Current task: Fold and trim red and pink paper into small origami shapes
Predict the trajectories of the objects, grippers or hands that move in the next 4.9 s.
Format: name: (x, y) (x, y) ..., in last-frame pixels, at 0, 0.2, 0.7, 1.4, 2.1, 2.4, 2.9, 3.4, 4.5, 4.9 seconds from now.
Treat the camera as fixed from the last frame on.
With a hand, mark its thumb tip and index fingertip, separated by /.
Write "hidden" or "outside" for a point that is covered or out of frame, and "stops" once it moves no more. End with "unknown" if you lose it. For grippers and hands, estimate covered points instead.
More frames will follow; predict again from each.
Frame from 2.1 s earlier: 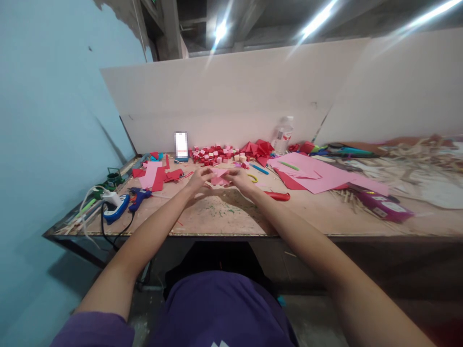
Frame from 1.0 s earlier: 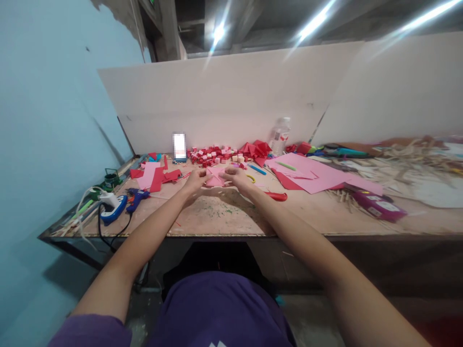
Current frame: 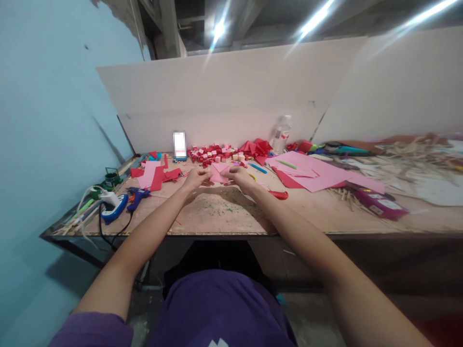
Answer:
left hand: (217, 173)/(211, 178) (216, 171)/(210, 176) (215, 175)/(211, 180) (213, 175)/(212, 180) (212, 169)/(209, 172) (214, 172)/(212, 176) (214, 172)/(210, 176) (214, 173)/(212, 171) (218, 182)/(217, 170) (217, 174)/(216, 176)
right hand: (218, 174)/(223, 177) (217, 175)/(222, 177) (224, 164)/(226, 169) (221, 172)/(223, 176) (222, 168)/(224, 173) (223, 167)/(230, 173) (221, 171)/(227, 174) stops

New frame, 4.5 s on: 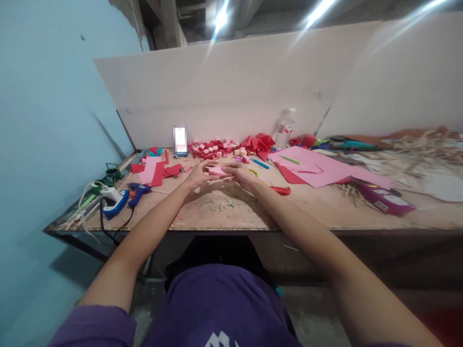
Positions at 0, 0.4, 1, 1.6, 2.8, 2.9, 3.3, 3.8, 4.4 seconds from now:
left hand: (219, 178)/(219, 166) (219, 169)/(217, 171) (218, 174)/(216, 173) (218, 169)/(213, 175) (218, 166)/(213, 175) (217, 166)/(213, 175) (218, 168)/(212, 175) (220, 174)/(218, 178) (220, 171)/(213, 176)
right hand: (220, 168)/(219, 169) (220, 169)/(220, 169) (220, 169)/(224, 172) (220, 170)/(222, 173) (220, 170)/(223, 174) (220, 170)/(224, 173) (220, 175)/(221, 177) (220, 177)/(220, 181) (218, 179)/(218, 182)

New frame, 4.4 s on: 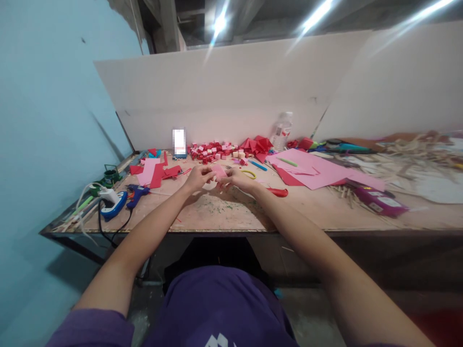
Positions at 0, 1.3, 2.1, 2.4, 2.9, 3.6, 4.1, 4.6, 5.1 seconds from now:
small folded pink origami paper: (218, 173) (216, 178) (218, 181) (219, 183) (219, 183) (219, 181) (218, 176) stops
left hand: (218, 172)/(212, 177) (217, 179)/(210, 184) (216, 184)/(213, 188) (217, 186)/(215, 189) (217, 186)/(215, 189) (217, 184)/(214, 188) (223, 181)/(219, 185) (220, 180)/(218, 183) (215, 177)/(217, 176)

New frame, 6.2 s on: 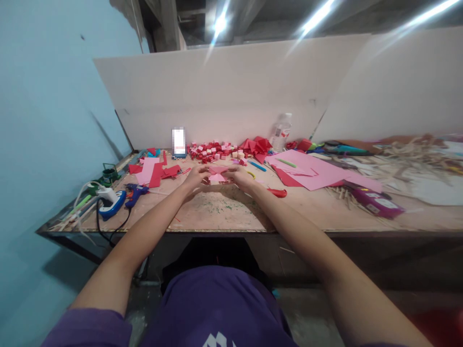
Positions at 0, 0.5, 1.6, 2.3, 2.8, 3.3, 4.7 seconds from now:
left hand: (212, 175)/(213, 172) (215, 176)/(213, 173) (214, 169)/(209, 175) (216, 172)/(212, 179) (217, 172)/(212, 181) (217, 176)/(211, 185) (214, 174)/(215, 174)

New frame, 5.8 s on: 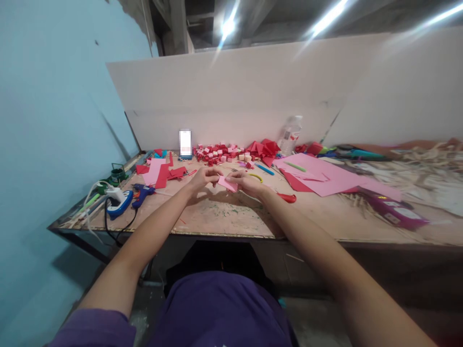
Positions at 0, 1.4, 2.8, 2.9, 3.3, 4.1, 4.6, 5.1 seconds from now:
small folded pink origami paper: (228, 183) (219, 179) (222, 171) stops
left hand: (222, 179)/(222, 177) (217, 171)/(214, 174) (224, 176)/(220, 178) (224, 177)/(219, 180) (225, 178)/(222, 181) (223, 183)/(222, 185) (224, 178)/(220, 184) (224, 177)/(220, 182)

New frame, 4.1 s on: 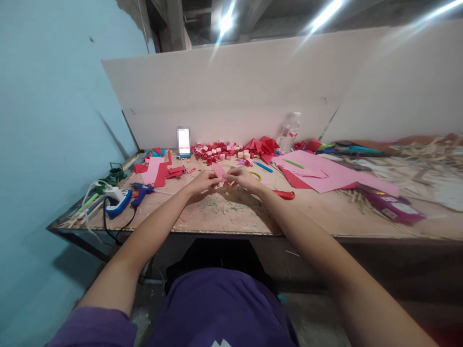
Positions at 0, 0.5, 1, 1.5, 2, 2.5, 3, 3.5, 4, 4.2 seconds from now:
left hand: (222, 181)/(221, 183) (223, 176)/(219, 182) (223, 175)/(219, 180) (215, 176)/(218, 174) (217, 174)/(217, 175) (219, 174)/(218, 173) (220, 178)/(220, 165) (222, 182)/(222, 180) (222, 176)/(221, 176) (221, 174)/(220, 175)
right hand: (221, 177)/(225, 183) (222, 178)/(222, 176) (222, 180)/(219, 176) (228, 180)/(222, 177) (224, 175)/(223, 176) (223, 176)/(224, 178) (223, 172)/(229, 176) (223, 172)/(229, 174) (221, 174)/(227, 177) (221, 173)/(226, 177)

